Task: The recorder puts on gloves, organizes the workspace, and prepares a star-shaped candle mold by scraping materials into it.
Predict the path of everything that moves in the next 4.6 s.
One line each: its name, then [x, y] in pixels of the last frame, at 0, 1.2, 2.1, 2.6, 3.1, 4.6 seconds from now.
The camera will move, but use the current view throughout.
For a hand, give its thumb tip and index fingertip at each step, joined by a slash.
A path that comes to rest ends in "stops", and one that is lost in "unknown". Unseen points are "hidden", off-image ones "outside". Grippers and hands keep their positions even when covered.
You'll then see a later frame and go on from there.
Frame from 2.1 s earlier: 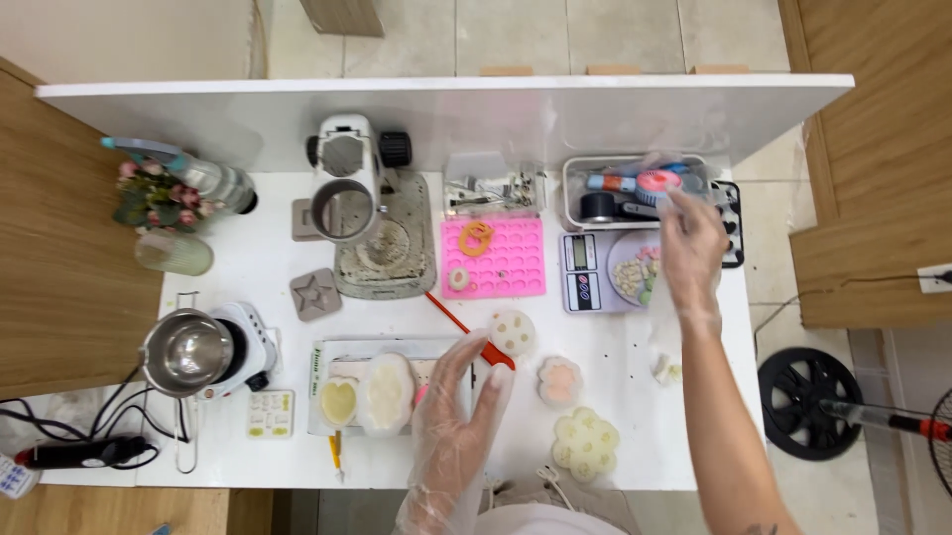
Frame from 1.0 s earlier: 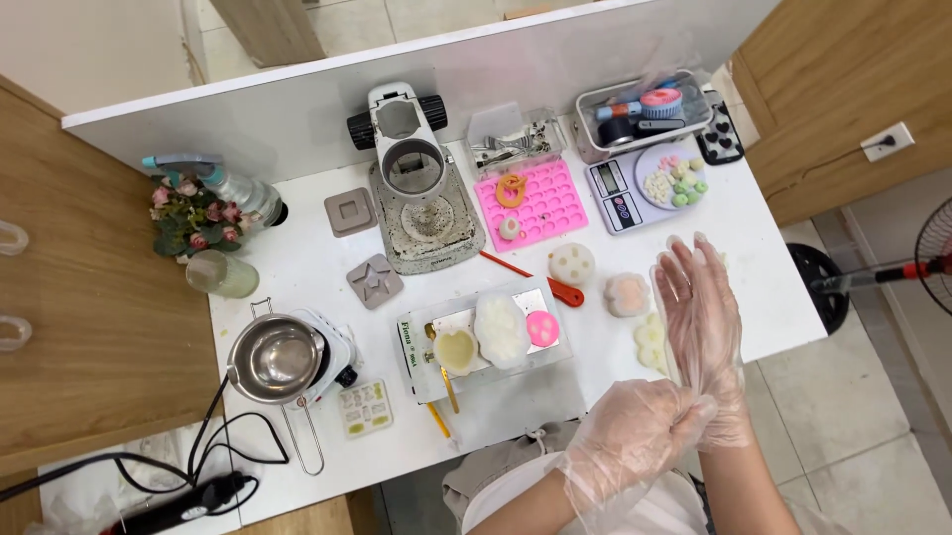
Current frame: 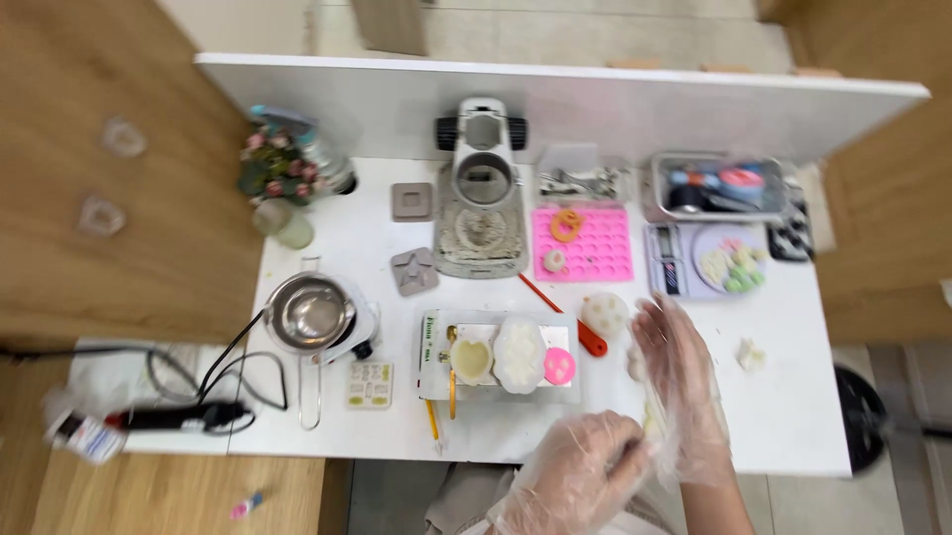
small cream cylindrical mold: [555, 260] [555, 260] [555, 260] [555, 260] [555, 260] [652, 307]
left hand: [649, 449]/[633, 447] [656, 422]/[646, 418] [637, 404]/[630, 401] [631, 406]/[625, 402] [633, 414]/[624, 409] [663, 410]/[650, 411]
right hand: [672, 308]/[655, 295] [578, 263]/[585, 269] [620, 215]/[630, 213] [615, 222]/[618, 228] [617, 194]/[618, 192] [635, 322]/[648, 294]

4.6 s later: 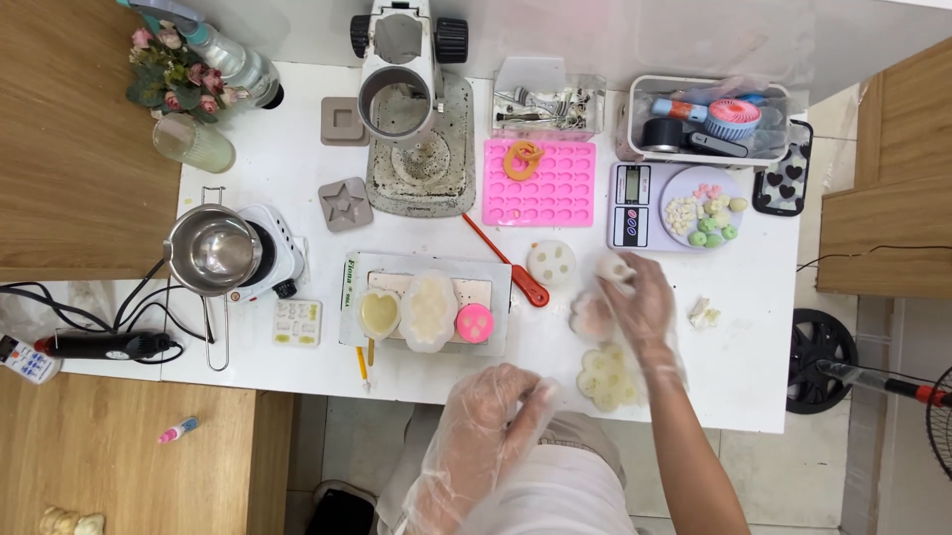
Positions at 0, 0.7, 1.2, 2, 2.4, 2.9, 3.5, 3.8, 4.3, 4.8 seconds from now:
left hand: [553, 396]/[542, 394] [539, 313]/[600, 289] [536, 325]/[594, 313] outside unknown
right hand: [598, 282]/[619, 253] [690, 312]/[666, 298] [620, 303]/[617, 311] [855, 347]/[836, 355] [817, 315]/[806, 333] [780, 309]/[774, 320] [874, 332]/[830, 347] [887, 350]/[823, 365] [727, 294]/[707, 304] [639, 262]/[647, 261]

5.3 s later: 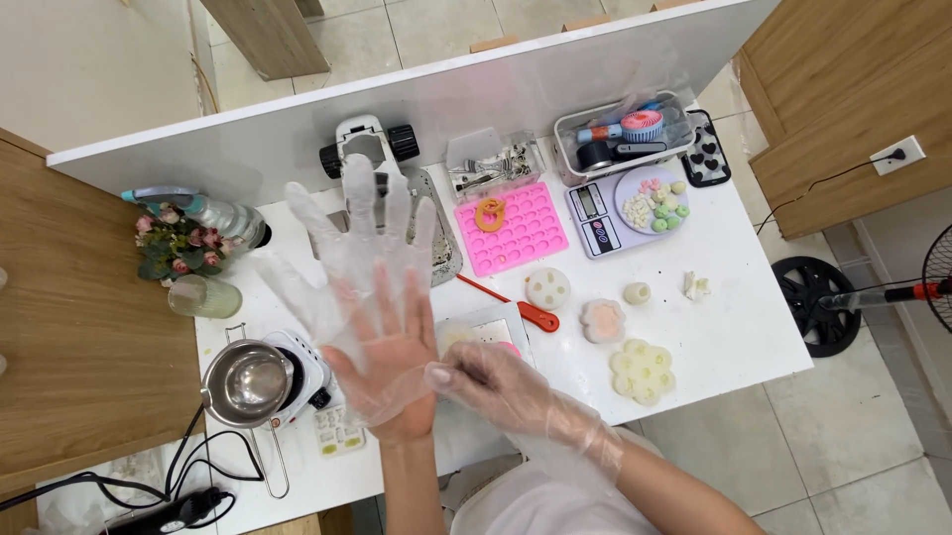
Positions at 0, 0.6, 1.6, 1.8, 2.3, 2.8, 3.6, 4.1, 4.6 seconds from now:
left hand: [323, 350]/[344, 275] [303, 347]/[326, 279] [107, 528]/[154, 418] [129, 491]/[181, 392] [148, 468]/[201, 381] [161, 459]/[205, 379] [179, 446]/[223, 371] [184, 436]/[229, 366] [185, 435]/[228, 366]
right hand: [433, 376]/[457, 394] [437, 401]/[459, 406] [546, 304]/[538, 293] [525, 279]/[520, 266] [502, 288]/[503, 273] [505, 285]/[510, 271] [513, 285]/[516, 277] [508, 284]/[513, 274] [505, 283]/[508, 273]

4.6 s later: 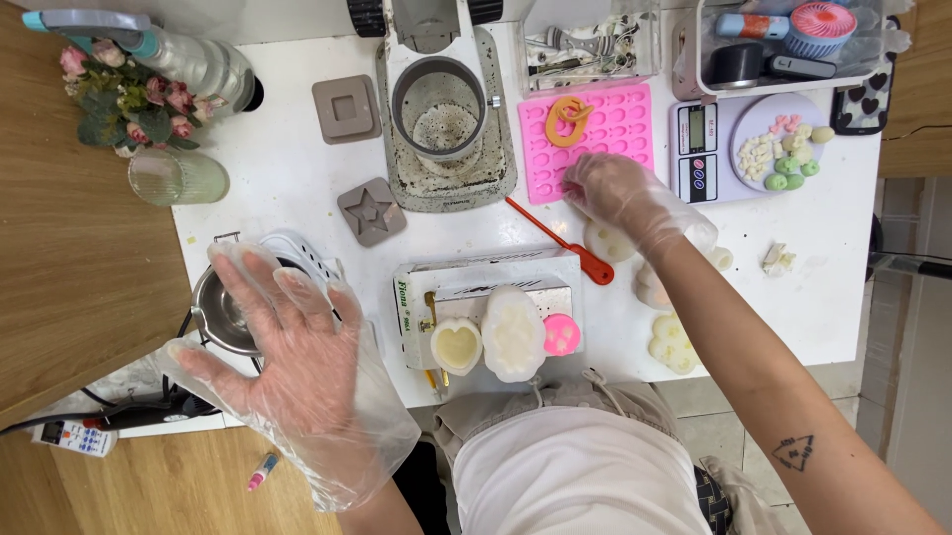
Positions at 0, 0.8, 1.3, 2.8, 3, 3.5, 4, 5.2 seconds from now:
left hand: [170, 359]/[221, 275] [171, 365]/[215, 272] [170, 368]/[214, 272] [188, 349]/[236, 264] [185, 351]/[233, 268] [191, 355]/[238, 274] outside/[7, 452] outside/[116, 524]
right hand: [564, 196]/[570, 182] [565, 191]/[570, 172] [567, 189]/[579, 182] [582, 131]/[580, 134] [597, 144]/[598, 146] [579, 214]/[608, 194] [590, 198]/[594, 187] [565, 121]/[570, 130]

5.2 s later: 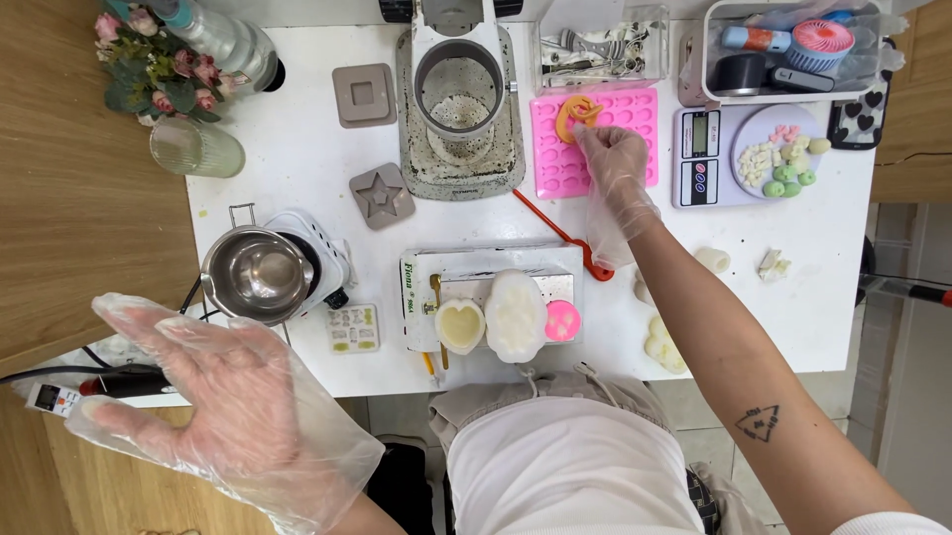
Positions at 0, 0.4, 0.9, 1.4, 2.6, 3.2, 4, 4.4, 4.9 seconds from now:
left hand: outside/[123, 497] [102, 510]/[137, 423] [110, 452]/[142, 359] outside/[127, 487] [19, 363]/[66, 290] [91, 339]/[133, 274] [193, 404]/[233, 325] [195, 460]/[234, 372] [179, 483]/[211, 391]
right hand: [577, 133]/[581, 142] [583, 134]/[587, 135] [592, 145]/[599, 146] [620, 155]/[624, 156] [298, 283]/[320, 270] [657, 248]/[667, 240] [543, 197]/[549, 192] [533, 189]/[541, 187] [531, 186]/[538, 182]

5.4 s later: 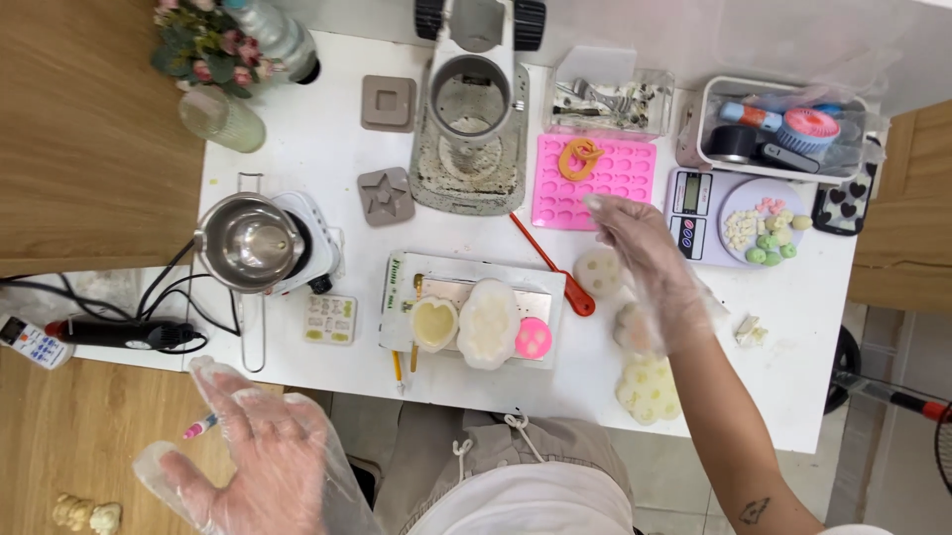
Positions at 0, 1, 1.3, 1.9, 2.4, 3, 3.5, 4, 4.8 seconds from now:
small pink and blue bottle: [199, 427] [199, 427] [199, 427] [199, 427] [199, 427] [220, 425] [250, 419] [171, 415] [87, 418]
left hand: [153, 463]/[200, 377] outside/[118, 473] outside/[101, 454] [162, 393]/[202, 358] [140, 359]/[144, 361] [260, 418]/[228, 402] [267, 394]/[267, 395] [191, 395]/[183, 397] outside/[30, 377]
right hand: [592, 207]/[587, 208] [281, 95]/[305, 104] [264, 97]/[289, 102] [363, 270]/[410, 205] [460, 317]/[482, 304] [330, 367]/[347, 355] [420, 380]/[427, 365] [412, 356]/[419, 341] [319, 346]/[332, 328]

